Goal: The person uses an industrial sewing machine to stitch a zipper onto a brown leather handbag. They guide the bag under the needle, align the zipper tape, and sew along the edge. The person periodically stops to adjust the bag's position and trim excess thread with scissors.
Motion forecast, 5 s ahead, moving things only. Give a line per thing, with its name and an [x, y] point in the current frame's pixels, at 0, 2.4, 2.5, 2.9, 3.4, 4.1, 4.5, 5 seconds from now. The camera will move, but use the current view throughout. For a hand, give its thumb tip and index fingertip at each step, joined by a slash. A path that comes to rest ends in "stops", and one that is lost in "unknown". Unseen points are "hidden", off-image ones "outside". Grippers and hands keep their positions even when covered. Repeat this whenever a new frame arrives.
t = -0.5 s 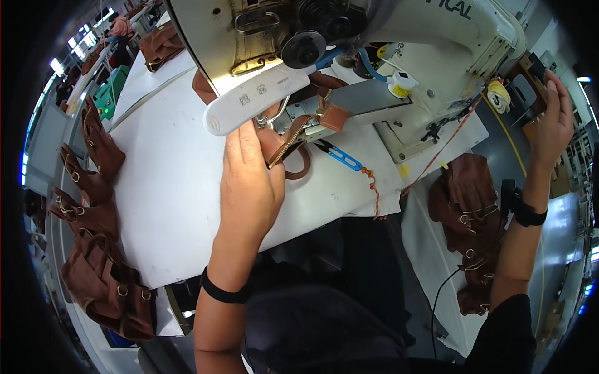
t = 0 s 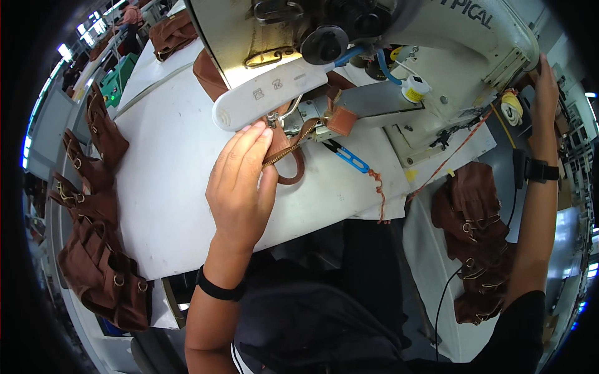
brown leather handbag with zipper: [279, 140] [272, 145] [275, 144] [275, 146] [248, 127] [273, 137] [273, 138] [276, 150]

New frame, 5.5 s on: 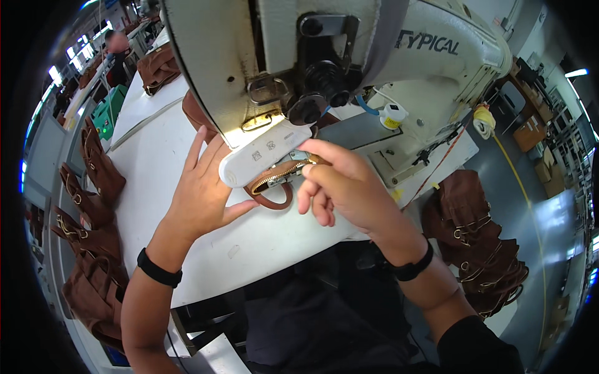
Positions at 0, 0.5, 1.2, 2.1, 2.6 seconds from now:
brown leather handbag with zipper: [267, 178] [226, 117] [206, 113] [155, 208] [173, 216]
sewing machine handwheel: [505, 54] [505, 54] [505, 62] [492, 61] hidden
left hand: [249, 202]/[251, 149] [236, 163]/[256, 144] [237, 168]/[249, 145] [191, 225]/[195, 198] [212, 240]/[212, 215]
right hand: [310, 166]/[291, 153] [506, 112]/[491, 85] [508, 64]/[496, 62] [504, 52]/[495, 50] [387, 200]/[384, 186]

